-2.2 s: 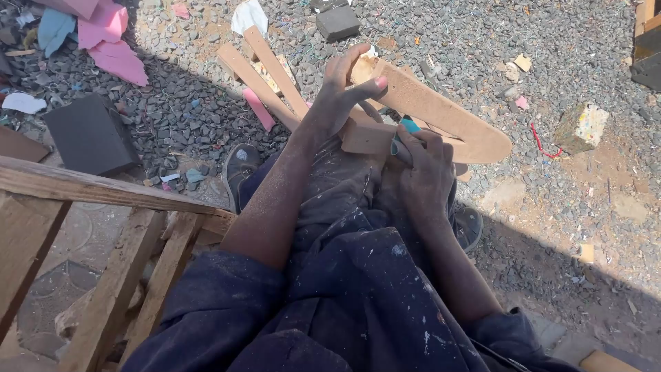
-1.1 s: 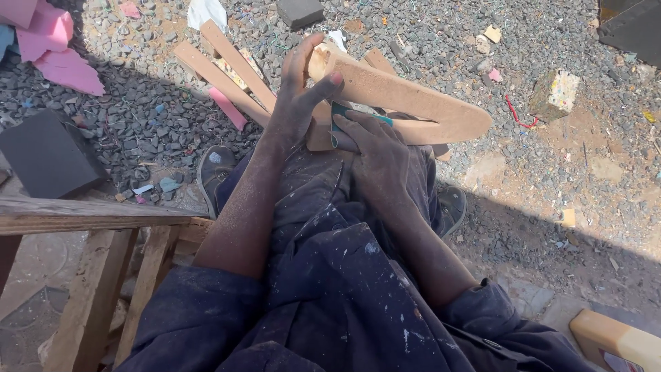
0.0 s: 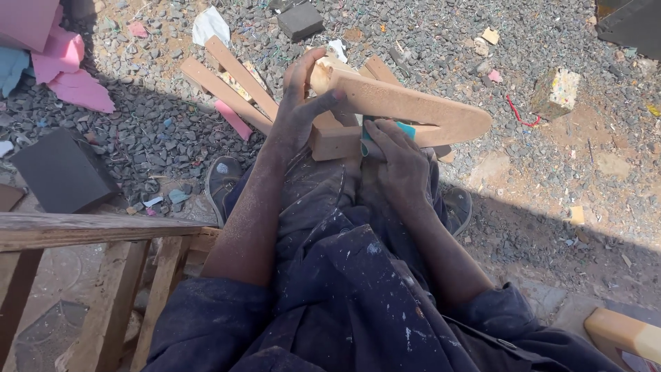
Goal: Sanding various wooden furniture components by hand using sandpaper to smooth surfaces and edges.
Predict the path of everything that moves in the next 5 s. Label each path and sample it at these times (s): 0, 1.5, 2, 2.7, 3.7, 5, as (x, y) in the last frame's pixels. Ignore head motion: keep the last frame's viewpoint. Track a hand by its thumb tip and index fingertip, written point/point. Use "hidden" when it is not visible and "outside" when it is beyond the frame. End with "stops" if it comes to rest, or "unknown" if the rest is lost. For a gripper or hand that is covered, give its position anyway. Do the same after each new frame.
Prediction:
folded teal-backed sandpaper: (380, 136) (377, 132) (367, 134) (385, 134) (413, 136) (356, 130)
right hand: (381, 160)/(369, 122) (389, 157)/(375, 120) (369, 145)/(362, 121) (383, 135)/(381, 123) (420, 144)/(408, 134) (359, 147)/(353, 124)

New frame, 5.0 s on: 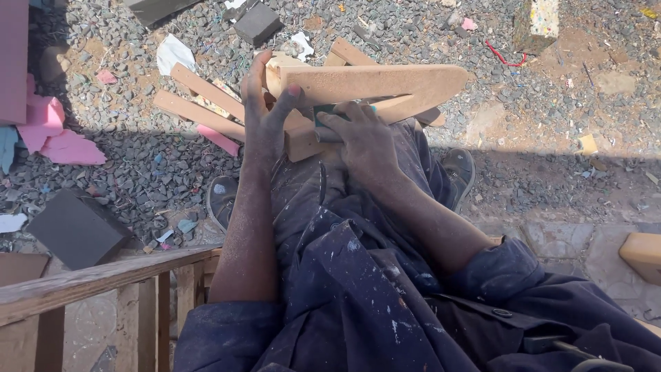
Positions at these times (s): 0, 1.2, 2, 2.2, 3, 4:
folded teal-backed sandpaper: (330, 122) (389, 110) (347, 120) (386, 110) (336, 123) (341, 126)
right hand: (337, 139)/(325, 117) (396, 117)/(386, 110) (352, 134)/(338, 113) (389, 118)/(379, 114) (345, 136)/(330, 117) (345, 147)/(336, 115)

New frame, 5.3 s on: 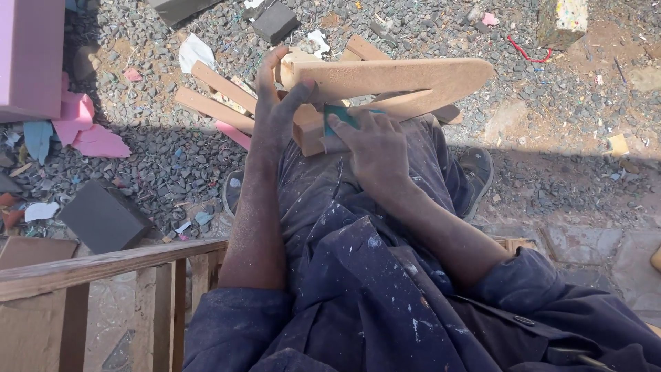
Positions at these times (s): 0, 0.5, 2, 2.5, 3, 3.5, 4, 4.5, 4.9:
forked wooden piece with rounded tip: (388, 81) (388, 88) (385, 91) (382, 89) (378, 88) (374, 90) (379, 82) (382, 79) (381, 85)
folded teal-backed sandpaper: (339, 126) (313, 145) (353, 131) (408, 110) (397, 109) (397, 108) (399, 104) (390, 106) (402, 108)
left hand: (308, 83)/(285, 51) (320, 107)/(288, 58) (314, 109)/(287, 63) (313, 104)/(283, 61) (312, 101)/(282, 61) (308, 95)/(278, 58) (309, 87)/(280, 54) (309, 71)/(274, 42) (314, 84)/(285, 55)
right hand: (356, 144)/(332, 116) (316, 165)/(300, 141) (352, 148)/(342, 124) (413, 123)/(401, 103) (400, 113)/(395, 107) (403, 118)/(394, 107) (398, 112)/(392, 103) (394, 119)/(379, 97) (407, 115)/(411, 102)

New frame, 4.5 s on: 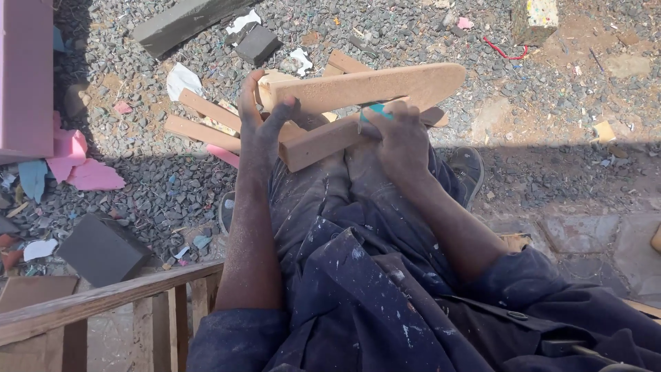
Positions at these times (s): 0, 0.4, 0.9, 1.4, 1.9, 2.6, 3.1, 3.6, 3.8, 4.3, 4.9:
forked wooden piece with rounded tip: (364, 93) (363, 99) (371, 96) (368, 106) (378, 107) (306, 49) (317, 131) (314, 127) (318, 123) (320, 119) (353, 131)
folded teal-backed sandpaper: (375, 118) (386, 119) (396, 116) (388, 125) (419, 147) (479, 130) (374, 139) (382, 134) (386, 131) (386, 128) (401, 131)
left hand: (292, 91)/(258, 66) (298, 104)/(269, 77) (307, 111)/(264, 78) (317, 112)/(300, 101) (373, 108)/(364, 103) (378, 96)/(365, 75) (359, 149)/(352, 138) (346, 138)/(345, 147) (309, 114)/(312, 115) (332, 117)/(305, 111) (367, 128)/(343, 129)
right hand: (380, 129)/(364, 110) (392, 125)/(395, 113) (389, 118)/(390, 100) (370, 134)/(382, 110) (422, 173)/(414, 140) (475, 144)/(479, 111) (394, 156)/(375, 132) (393, 144)/(381, 148) (395, 134)/(383, 140) (386, 138)/(381, 117) (403, 137)/(394, 126)

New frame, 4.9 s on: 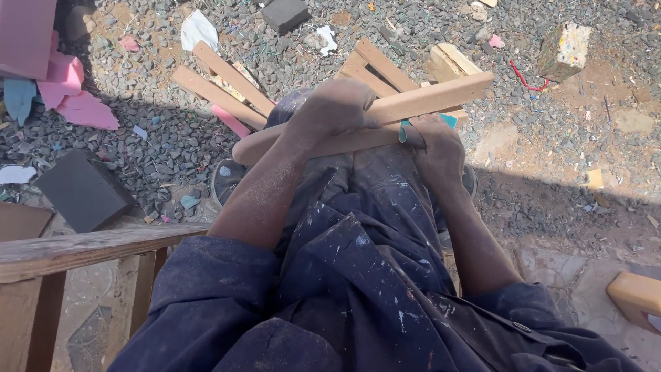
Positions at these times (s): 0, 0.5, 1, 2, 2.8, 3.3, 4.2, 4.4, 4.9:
forked wooden piece with rounded tip: (368, 120) (367, 122) (367, 122) (367, 129) (366, 130) (375, 124) (387, 124) (384, 129) (380, 124)
folded teal-backed sandpaper: (415, 130) (389, 142) (386, 142) (401, 147) (433, 146) (392, 153) (400, 155) (468, 127) (477, 121)
left hand: (383, 120)/(358, 117) (381, 92)/(359, 116) (380, 100)/(368, 122) (385, 129)/(382, 126) (379, 117)/(369, 128) (391, 127)/(379, 130) (400, 140)/(395, 134) (409, 125)/(388, 109) (410, 117)/(394, 100)
right hand: (417, 138)/(409, 125) (398, 138)/(381, 127) (401, 146)/(383, 127) (397, 150)/(415, 151) (431, 137)/(436, 147) (392, 138)/(399, 154) (400, 145)/(389, 159) (473, 128)/(460, 140) (472, 124)/(458, 134)

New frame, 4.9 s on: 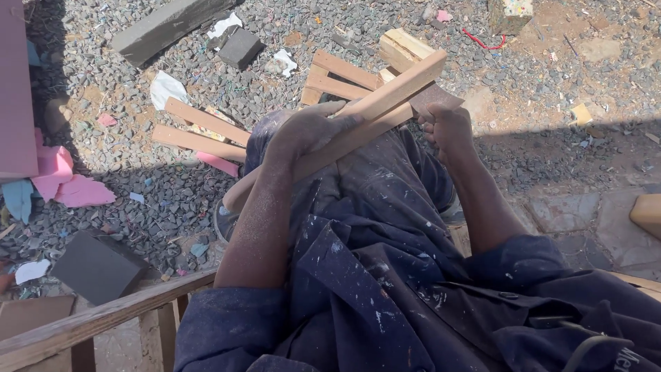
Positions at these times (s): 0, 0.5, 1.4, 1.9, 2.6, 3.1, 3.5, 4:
forked wooden piece with rounded tip: (341, 132) (344, 131) (357, 128) (360, 129) (357, 128) (349, 132) (341, 140) (329, 145)
folded teal-backed sandpaper: (435, 102) (400, 121) (453, 106) (389, 145) (404, 124) (467, 100) (415, 128) (428, 103)
left hand: (365, 119)/(349, 105) (355, 117)/(350, 123) (360, 124)/(357, 126) (365, 128)/(360, 130) (356, 129)/(350, 131) (349, 135)/(343, 135) (348, 132)/(336, 136) (339, 131)/(313, 140)
right hand: (431, 106)/(422, 120) (388, 131)/(384, 140) (451, 116)/(450, 125) (377, 151)/(369, 137) (399, 147)/(394, 136) (465, 103)/(477, 95) (424, 134)/(435, 127) (421, 96)/(446, 99)

